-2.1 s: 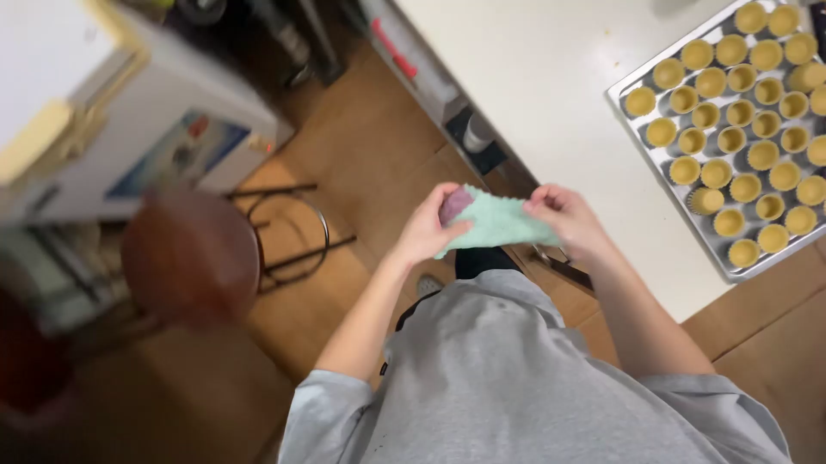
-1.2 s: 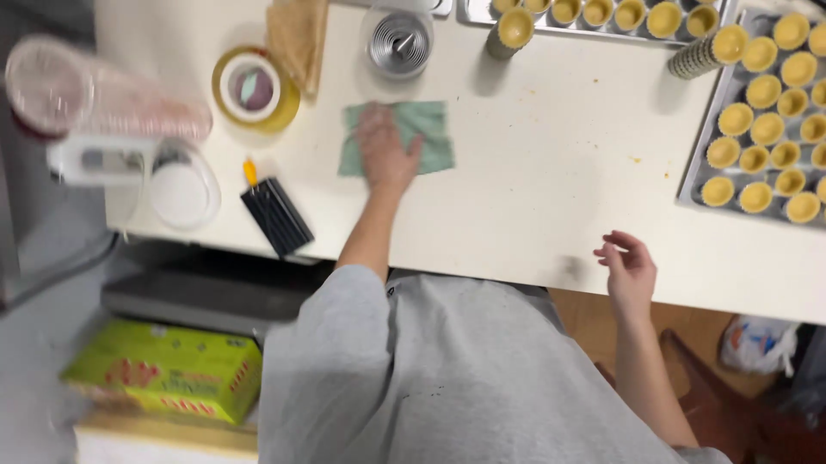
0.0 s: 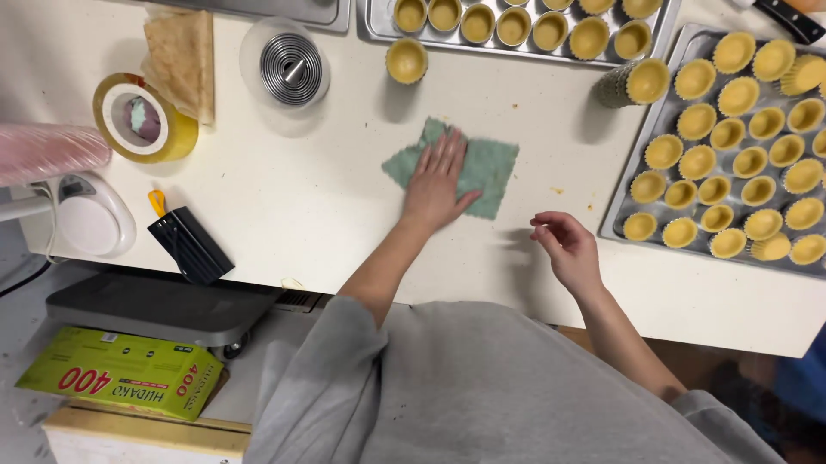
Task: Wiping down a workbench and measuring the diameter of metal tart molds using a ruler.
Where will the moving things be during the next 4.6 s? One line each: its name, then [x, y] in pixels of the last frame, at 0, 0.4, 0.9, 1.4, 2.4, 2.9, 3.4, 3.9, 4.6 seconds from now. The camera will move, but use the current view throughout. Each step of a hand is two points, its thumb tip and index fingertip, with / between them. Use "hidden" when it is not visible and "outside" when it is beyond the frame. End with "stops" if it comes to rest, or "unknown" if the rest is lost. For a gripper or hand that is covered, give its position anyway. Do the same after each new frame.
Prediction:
green cleaning cloth: [454, 168] [444, 154] [442, 175] [508, 194] [499, 138] [535, 157] [558, 184] [553, 212] [561, 188]
left hand: [480, 183]/[459, 130] [475, 176]/[447, 124] [479, 213]/[453, 157] [528, 218]/[545, 176] [522, 155]/[517, 106] [557, 186]/[578, 154] [577, 216]/[598, 181] [565, 245]/[582, 206] [588, 213]/[606, 169]
right hand: [538, 229]/[537, 219] [547, 236]/[545, 226] [517, 230]/[515, 216] [533, 230]/[541, 203] [553, 244]/[559, 217] [586, 256]/[591, 232] [599, 310]/[606, 290] [606, 319]/[613, 300] [607, 290]/[608, 271]

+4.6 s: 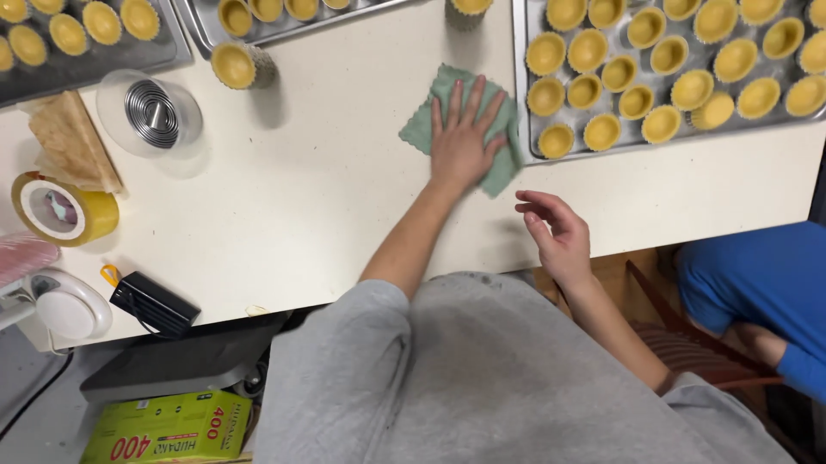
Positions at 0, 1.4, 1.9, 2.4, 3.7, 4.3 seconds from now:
green cleaning cloth: [465, 126] [457, 165] [448, 158] [450, 165] [447, 166] [377, 123]
left hand: [502, 142]/[500, 90] [498, 163]/[460, 126] [495, 155]/[455, 121] [497, 173]/[459, 135] [491, 172]/[455, 144] [410, 125]/[351, 114]
right hand: [528, 215]/[524, 196] [529, 207]/[515, 197] [524, 231]/[511, 218] [539, 210]/[527, 197] [540, 206]/[528, 190] [550, 186]/[539, 173]

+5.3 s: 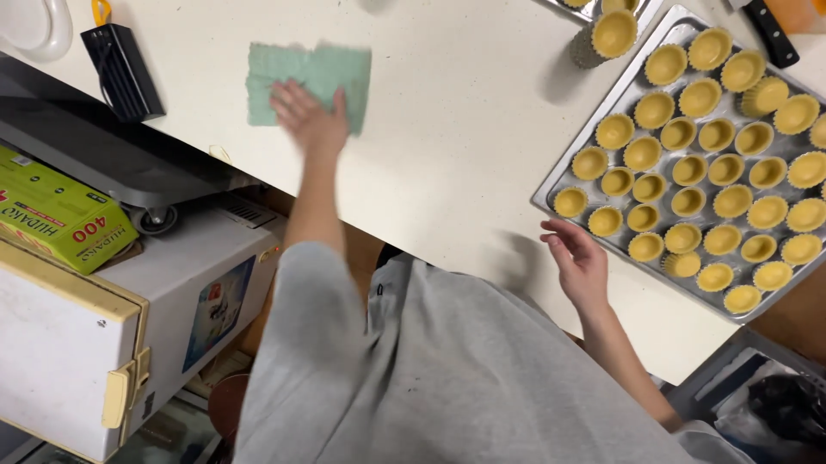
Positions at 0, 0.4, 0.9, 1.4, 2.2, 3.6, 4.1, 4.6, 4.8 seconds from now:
green cleaning cloth: [308, 88] [396, 182] [268, 67] [251, 57] [422, 201] [427, 23] [485, 36] [495, 28] [499, 110]
left hand: [345, 93]/[292, 80] [416, 208]/[384, 171] [314, 93]/[277, 43] [290, 96]/[264, 49] [411, 238]/[428, 213] [466, 58]/[445, 4] [516, 75]/[507, 23] [527, 69]/[512, 17] [492, 164]/[505, 120]
right hand: [551, 239]/[550, 223] [524, 225]/[521, 208] [455, 195]/[458, 181] [359, 157]/[362, 144] [411, 234]/[412, 220] [523, 236]/[522, 220] [535, 209]/[533, 194] [534, 209]/[533, 193] [518, 207]/[517, 192]

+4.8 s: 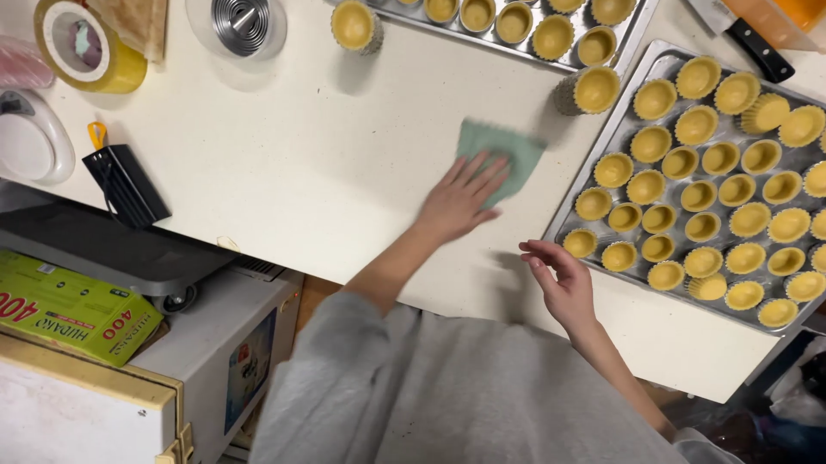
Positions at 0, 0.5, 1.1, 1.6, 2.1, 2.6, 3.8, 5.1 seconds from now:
green cleaning cloth: [496, 161] [476, 123] [526, 168] [501, 220] [389, 212] [547, 291] [341, 226] [329, 137]
left hand: [498, 215]/[504, 171] [485, 145]/[489, 100] [532, 197]/[551, 159] [509, 267]/[527, 233] [399, 234]/[398, 202] [563, 324]/[571, 281] [371, 223]/[324, 205] [359, 157]/[331, 105]
right hand: [532, 260]/[528, 244] [543, 278]/[542, 260] [570, 324]/[570, 307] [563, 336]/[562, 318] [570, 363]/[573, 348] [598, 401]/[602, 385] [619, 353]/[616, 338] [419, 259]/[419, 244]

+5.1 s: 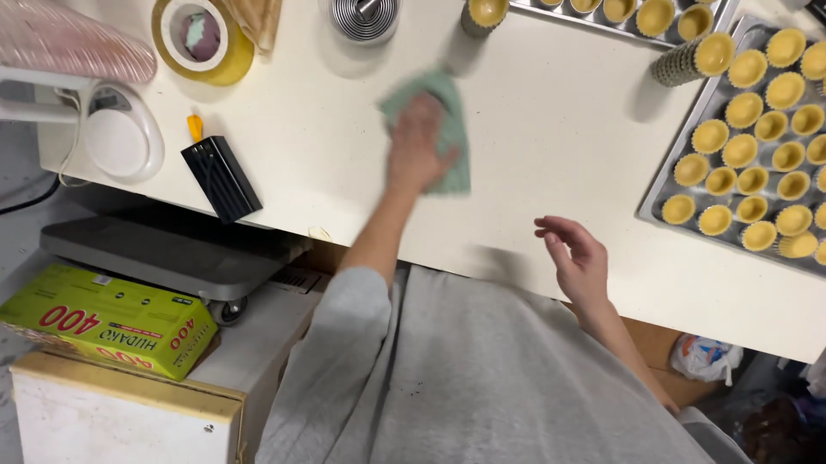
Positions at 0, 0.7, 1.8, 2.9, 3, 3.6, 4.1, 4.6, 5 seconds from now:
green cleaning cloth: [430, 131] [388, 102] [308, 125] [573, 257] [508, 229] [566, 231] [502, 97] [557, 243] [523, 224]
left hand: [459, 149]/[433, 101] [423, 98]/[383, 62] [337, 118]/[303, 100] [577, 288]/[585, 246] [527, 246]/[513, 201] [559, 258]/[580, 219] [523, 127]/[508, 72] [556, 269]/[574, 232] [543, 244]/[523, 208]
right hand: [546, 235]/[543, 221] [570, 263]/[566, 250] [541, 264]/[535, 251] [654, 301]/[646, 286] [656, 294]/[649, 278] [609, 282]/[606, 267] [592, 290]/[590, 276] [650, 337]/[646, 322] [724, 365]/[721, 351]

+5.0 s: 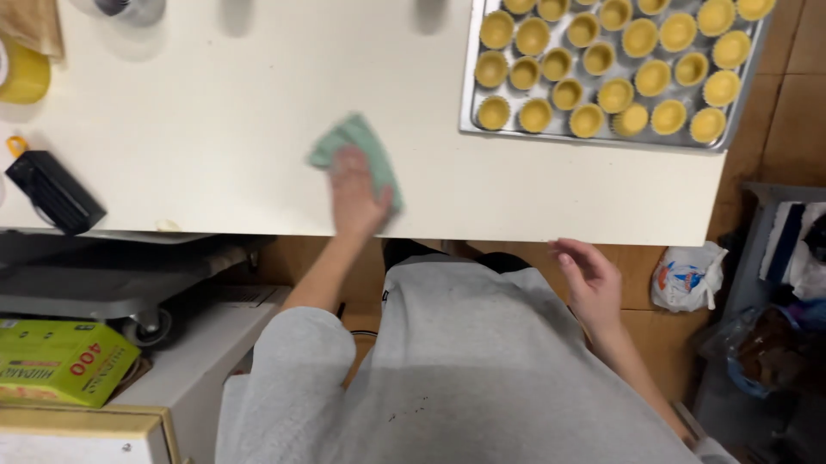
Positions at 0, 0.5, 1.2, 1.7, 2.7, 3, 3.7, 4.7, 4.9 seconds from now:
green cleaning cloth: [357, 168] [549, 204] [528, 201] [621, 184] [239, 192] [241, 64] [201, 93] [427, 192] [396, 220]
left hand: [385, 184]/[351, 150] [555, 239]/[556, 189] [533, 237]/[547, 197] [639, 213]/[642, 165] [258, 174]/[226, 171] [273, 69]/[236, 38] [232, 89]/[191, 65] [437, 190]/[433, 185] [391, 187]/[393, 185]
right hand: [562, 256]/[558, 242] [580, 263]/[575, 248] [554, 253]/[552, 239] [671, 265]/[663, 251] [522, 193]/[514, 184] [424, 170]/[422, 158] [378, 166]/[376, 155] [440, 199]/[435, 175] [417, 217]/[404, 180]

